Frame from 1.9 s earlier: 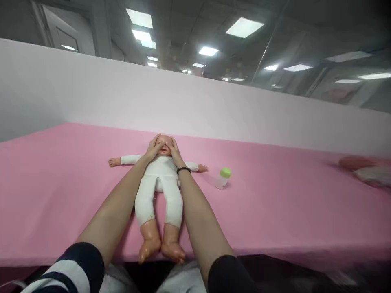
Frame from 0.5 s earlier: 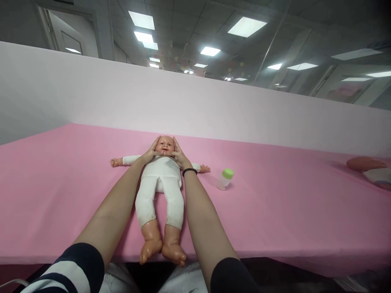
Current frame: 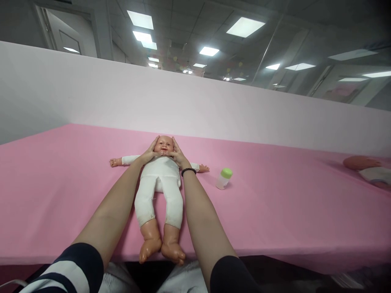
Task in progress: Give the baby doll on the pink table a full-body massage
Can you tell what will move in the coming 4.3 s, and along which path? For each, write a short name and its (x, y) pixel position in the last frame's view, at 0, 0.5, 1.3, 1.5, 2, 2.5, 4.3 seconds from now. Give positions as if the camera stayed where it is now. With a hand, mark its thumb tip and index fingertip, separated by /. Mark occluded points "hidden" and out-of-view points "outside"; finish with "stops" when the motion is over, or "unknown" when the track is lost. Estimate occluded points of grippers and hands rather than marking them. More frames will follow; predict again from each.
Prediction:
right hand: (165, 154)/(172, 138) (165, 154)/(173, 137) (165, 154)/(172, 137) (166, 154)/(172, 137) (165, 154)/(172, 137) (165, 154)/(173, 137) (169, 142)/(175, 141)

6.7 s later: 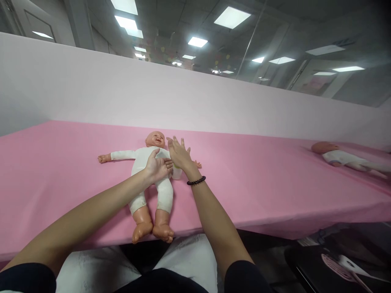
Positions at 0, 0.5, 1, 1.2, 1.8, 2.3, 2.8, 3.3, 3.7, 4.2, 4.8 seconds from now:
small clear bottle with green cap: (177, 171) (178, 171) (208, 171) (213, 170) stops
left hand: (162, 149)/(176, 155) (161, 150)/(176, 155) (158, 148)/(170, 156) (156, 146)/(169, 153) (150, 140)/(159, 127) (159, 149)/(161, 137) (154, 156)/(158, 158) (154, 159)/(156, 157) (150, 156)/(146, 155) (151, 159)/(153, 156) (152, 158)/(146, 149)
right hand: (170, 139)/(167, 138) (168, 155)/(172, 162) (204, 158)/(207, 161) (204, 146)/(211, 148) unknown

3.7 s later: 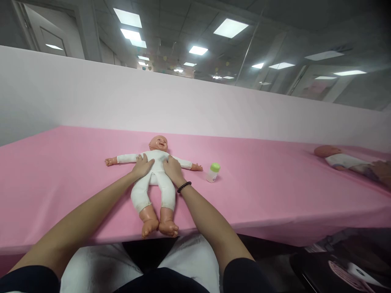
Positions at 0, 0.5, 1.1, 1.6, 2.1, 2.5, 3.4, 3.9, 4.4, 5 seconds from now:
left hand: (152, 159)/(148, 158) (154, 162)/(155, 159) (154, 161)/(149, 153) (154, 159)/(151, 164) (157, 162)/(159, 155) (152, 160)/(146, 154) (154, 162)/(157, 155) (150, 158)/(153, 159) (155, 162)/(157, 155) (151, 158)/(155, 160)
right hand: (166, 158)/(167, 158) (156, 161)/(152, 156) (158, 159)/(164, 152) (162, 154)/(159, 164) (156, 161)/(157, 152) (160, 159)/(168, 154) (156, 161)/(160, 152) (164, 158)/(160, 159) (155, 162)/(158, 152) (159, 158)/(156, 164)

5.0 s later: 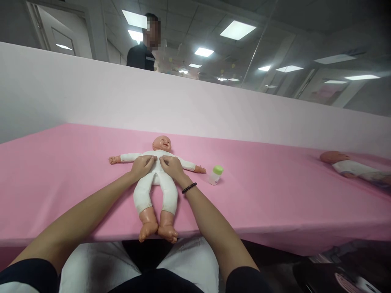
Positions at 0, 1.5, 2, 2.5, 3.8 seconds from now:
left hand: (154, 157)/(157, 160) (156, 163)/(162, 158) (154, 160)/(154, 153) (151, 158)/(152, 159) (132, 161)/(129, 154)
right hand: (161, 159)/(158, 164) (158, 161)/(157, 155) (164, 158)/(170, 154) (171, 155)/(170, 160) (183, 163)/(185, 163)

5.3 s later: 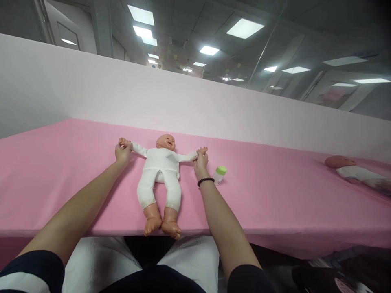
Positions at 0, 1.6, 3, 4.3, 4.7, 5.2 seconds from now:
right hand: (198, 151)/(201, 148) (198, 151)/(202, 150) (196, 149)/(203, 145) (199, 150)/(202, 147) (170, 159)/(164, 151) (189, 145)/(195, 142)

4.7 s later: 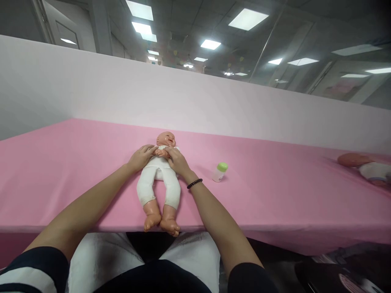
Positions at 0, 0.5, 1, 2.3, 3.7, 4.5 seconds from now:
left hand: (154, 155)/(158, 149) (139, 143)/(134, 139) (137, 143)/(131, 139) (136, 144)/(128, 141) unknown
right hand: (170, 157)/(164, 149) (189, 143)/(195, 139) (199, 148)/(202, 146) (199, 153)/(202, 151) (198, 147)/(203, 146) (191, 143)/(197, 140)

